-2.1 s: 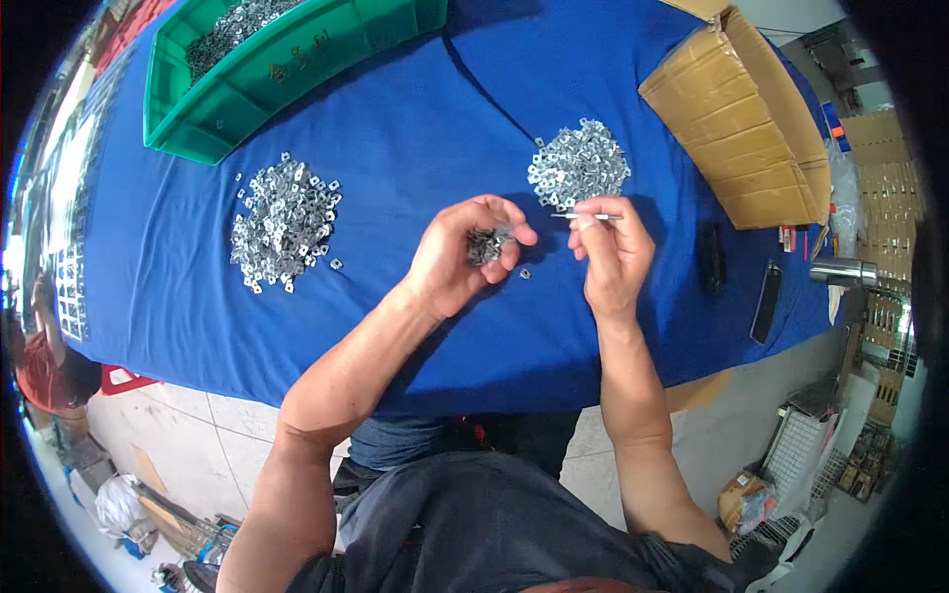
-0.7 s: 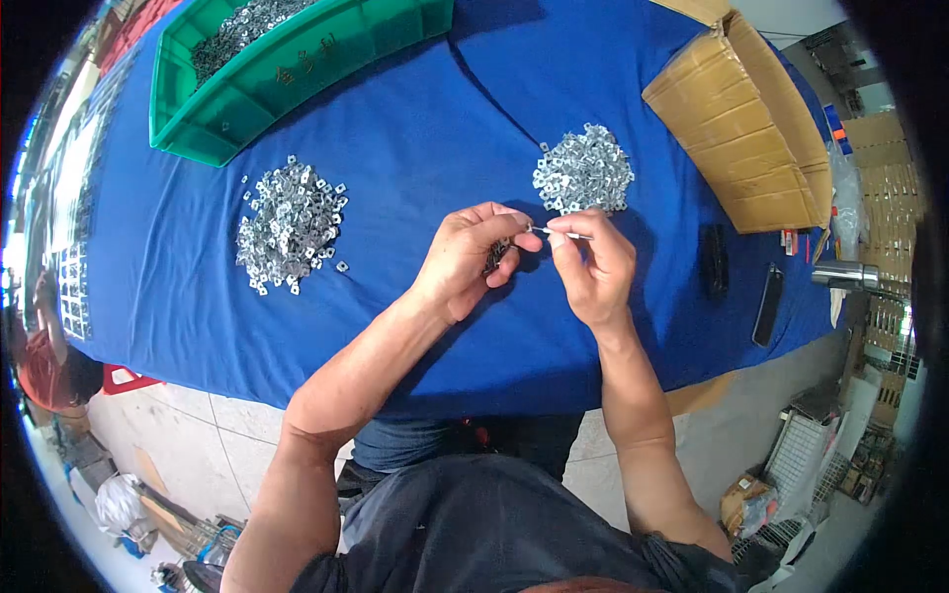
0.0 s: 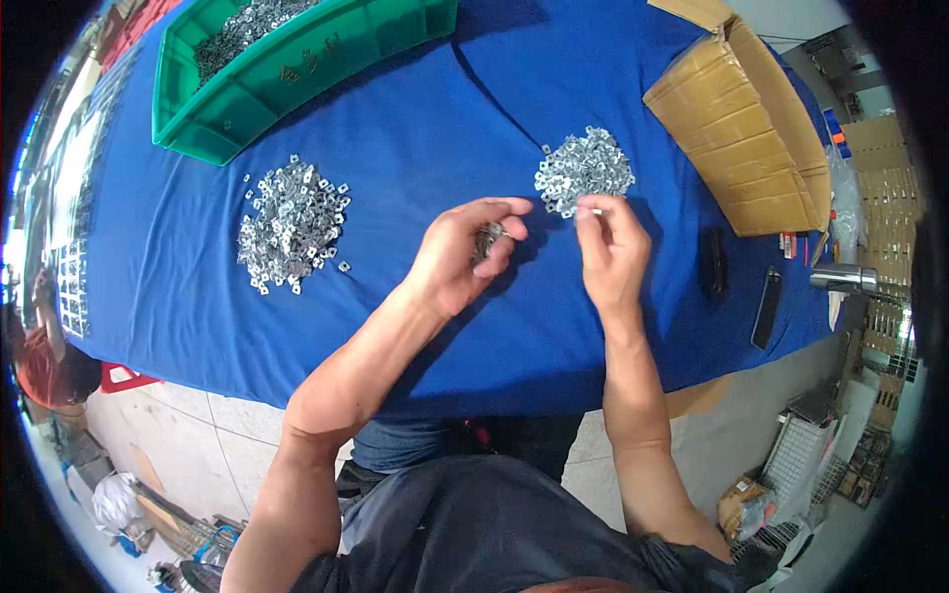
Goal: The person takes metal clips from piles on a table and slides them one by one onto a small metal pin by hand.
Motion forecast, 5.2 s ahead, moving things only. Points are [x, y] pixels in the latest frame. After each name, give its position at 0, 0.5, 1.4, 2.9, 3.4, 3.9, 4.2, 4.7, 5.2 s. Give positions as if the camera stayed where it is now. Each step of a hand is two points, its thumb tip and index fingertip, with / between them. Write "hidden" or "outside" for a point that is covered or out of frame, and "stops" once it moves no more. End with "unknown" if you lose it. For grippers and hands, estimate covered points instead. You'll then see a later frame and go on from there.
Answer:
small metal pin: [590, 211] [567, 208] [556, 228] [590, 213] [565, 228] [558, 228] [595, 204] [590, 216] [559, 229]
handful of metal clips: [488, 240] [455, 217] [501, 242] [506, 253] [507, 254] [508, 255] [505, 256] [471, 219] [505, 254]
left hand: [497, 208]/[523, 209] [450, 174]/[476, 164] [505, 218]/[528, 198] [520, 229]/[536, 208] [521, 218]/[537, 213] [523, 224]/[540, 211] [521, 225]/[536, 205] [465, 185]/[494, 170] [516, 221]/[536, 206]
right hand: [583, 211]/[582, 206] [565, 210]/[556, 202] [551, 230]/[552, 223] [582, 213]/[582, 205] [559, 230]/[555, 224] [554, 226]/[554, 221] [589, 205]/[587, 200] [577, 215]/[577, 206] [558, 231]/[554, 223]

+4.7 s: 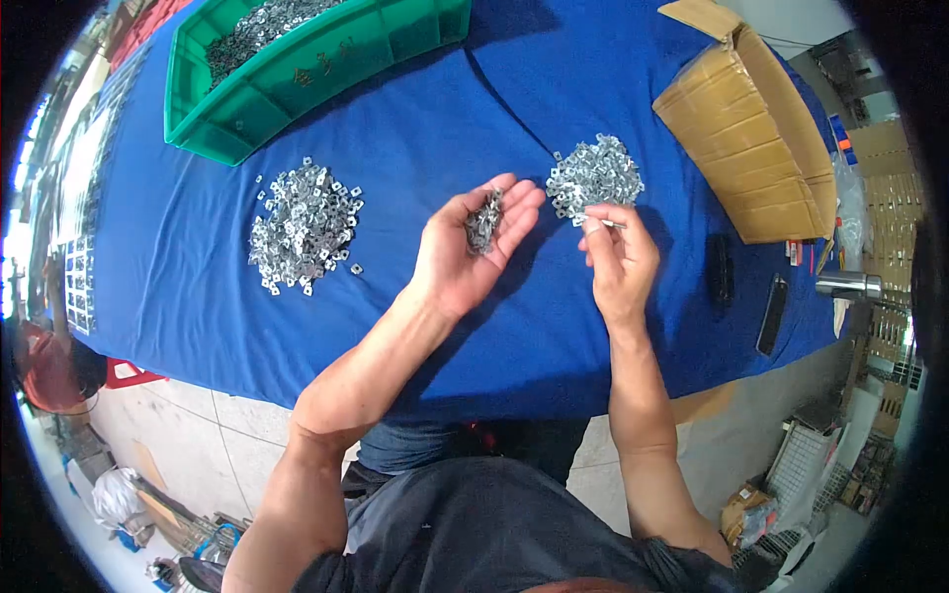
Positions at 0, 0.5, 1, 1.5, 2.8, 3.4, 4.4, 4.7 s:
small metal pin: [601, 222] [571, 235] [568, 233] [600, 213] [606, 216] [569, 240] [614, 211] [589, 211]
handful of metal clips: [483, 224] [517, 259] [519, 265] [520, 265] [521, 267] [521, 268] [497, 233] [507, 239]
left hand: [478, 191]/[507, 176] [528, 227]/[548, 212] [530, 233]/[551, 217] [533, 229]/[553, 217] [540, 235]/[553, 216] [540, 233]/[552, 219] [496, 207]/[519, 194] [501, 203]/[530, 201]
right hand: [588, 221]/[588, 213] [570, 238]/[566, 229] [566, 236]/[566, 228] [598, 213]/[598, 206] [598, 215]/[598, 206] [565, 241]/[563, 234] [608, 211]/[604, 205] [585, 212]/[577, 207]

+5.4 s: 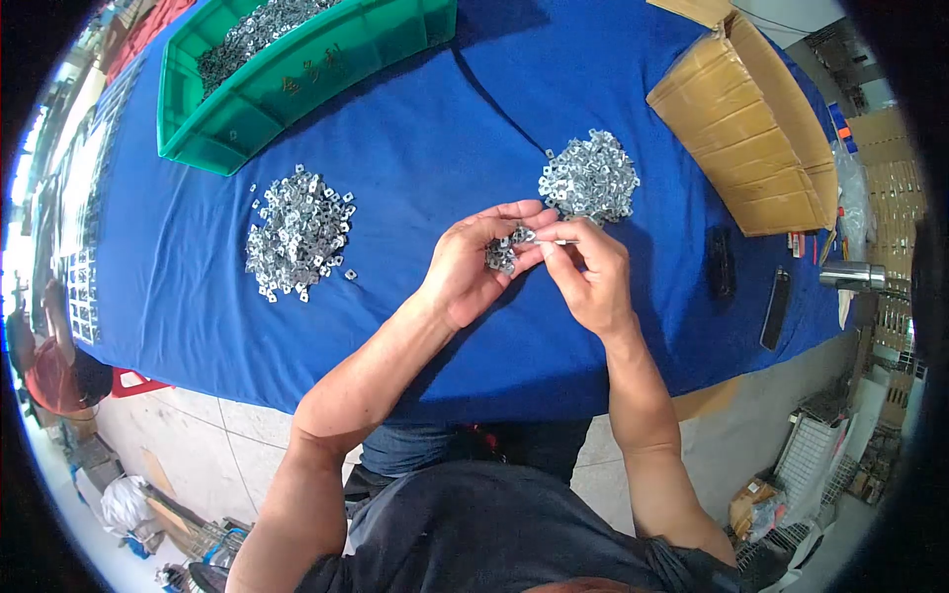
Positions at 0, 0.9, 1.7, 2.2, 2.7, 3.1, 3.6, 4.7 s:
small metal pin: [549, 243] [558, 234] [567, 224] [603, 211] [597, 220] [590, 225] [561, 236] [575, 230]
left hand: [512, 219]/[534, 206] [513, 227]/[538, 207] [519, 231]/[540, 211] [510, 221]/[533, 204] [506, 210]/[526, 211] [495, 208]/[526, 201] [519, 237]/[540, 216] [522, 243]/[545, 217]
right hand: [551, 244]/[548, 237] [556, 235]/[555, 227] [563, 226]/[563, 218] [597, 211]/[596, 203] [586, 222]/[582, 213] [580, 228]/[578, 220] [561, 236]/[556, 233] [569, 230]/[567, 225]

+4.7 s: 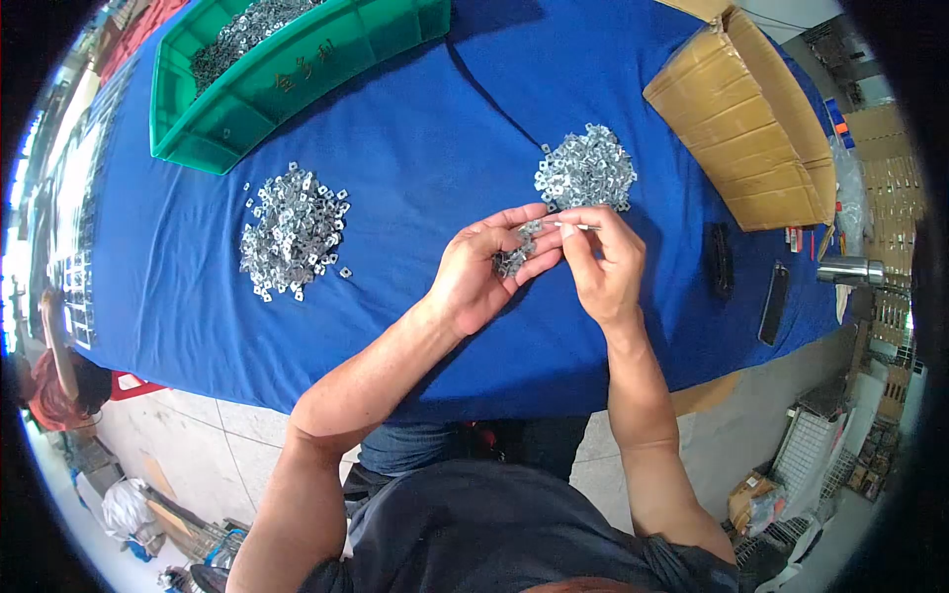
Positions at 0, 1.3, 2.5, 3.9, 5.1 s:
small metal pin: [572, 225] [579, 213] [569, 223] [552, 233] [605, 203]
left hand: [518, 239]/[542, 212] [529, 246]/[548, 210] [533, 241]/[544, 212] [530, 253]/[543, 215] [515, 223]/[535, 194]
right hand: [566, 226]/[564, 221] [570, 217]/[566, 209] [566, 222]/[566, 218] [554, 236]/[551, 231] [599, 200]/[598, 196]

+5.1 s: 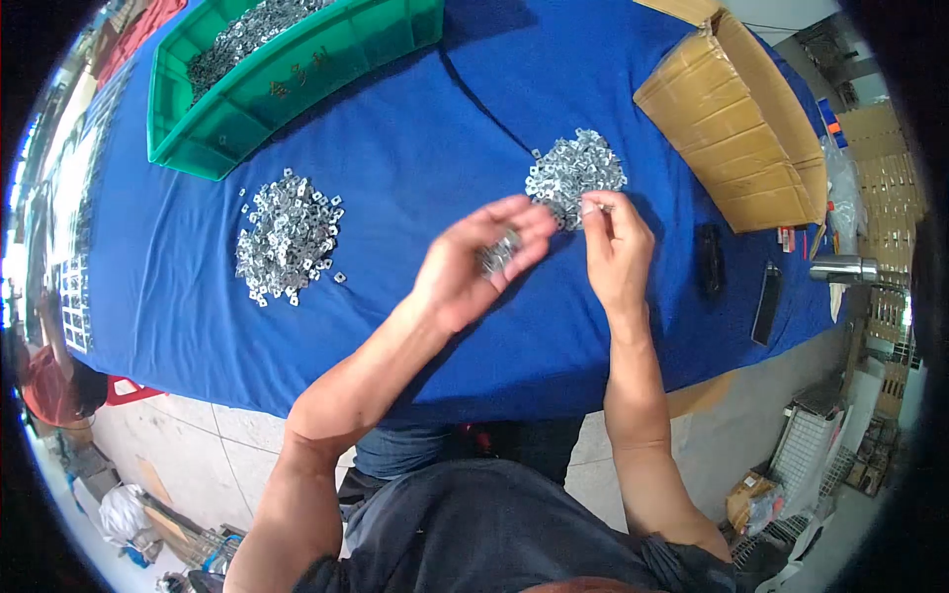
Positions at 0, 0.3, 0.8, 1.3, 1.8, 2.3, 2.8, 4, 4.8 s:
small metal pin: [595, 206] [591, 211] [557, 235] [551, 235] [547, 235] [568, 230] [538, 243] [533, 248] [551, 236]
handful of metal clips: [498, 251] [481, 238] [492, 262] stops
left hand: [505, 227]/[526, 199] [475, 211]/[506, 203] [503, 226]/[521, 228] [503, 232]/[523, 222] [503, 236]/[527, 222] [496, 233]/[521, 224] [504, 240]/[528, 229] [494, 235]/[521, 222] [501, 245]/[527, 226]
right hand: [588, 204]/[588, 200] [581, 213]/[578, 209] [558, 236]/[555, 232] [547, 239]/[548, 231] [542, 234]/[542, 227] [562, 231]/[556, 226] [534, 244]/[533, 238] [530, 248]/[527, 242] [546, 237]/[544, 229]

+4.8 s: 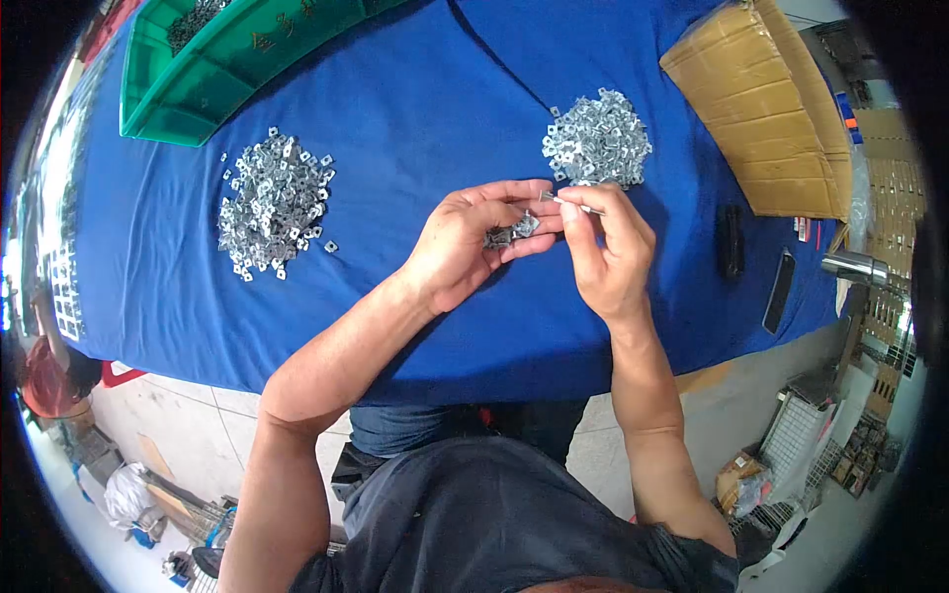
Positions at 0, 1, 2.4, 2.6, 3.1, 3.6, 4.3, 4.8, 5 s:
small metal pin: [575, 206] [591, 199] [564, 205] [599, 185] [586, 186] [572, 210] [578, 215] [574, 210] [576, 208]
handful of metal clips: [510, 231] [506, 224] [501, 230] [504, 228] [502, 224] [502, 230] [499, 245] stops
left hand: [517, 213]/[545, 192] [507, 201]/[539, 181] [513, 208]/[541, 179] [513, 209]/[538, 179] [525, 208]/[535, 179] [520, 202]/[535, 181] stops
right hand: [569, 207]/[567, 198] [583, 202]/[579, 194] [560, 205]/[560, 198] [590, 184]/[591, 179] [580, 183]/[573, 180] [567, 211]/[565, 207] [574, 214]/[571, 209] [568, 210]/[566, 203] [569, 208]/[568, 201]

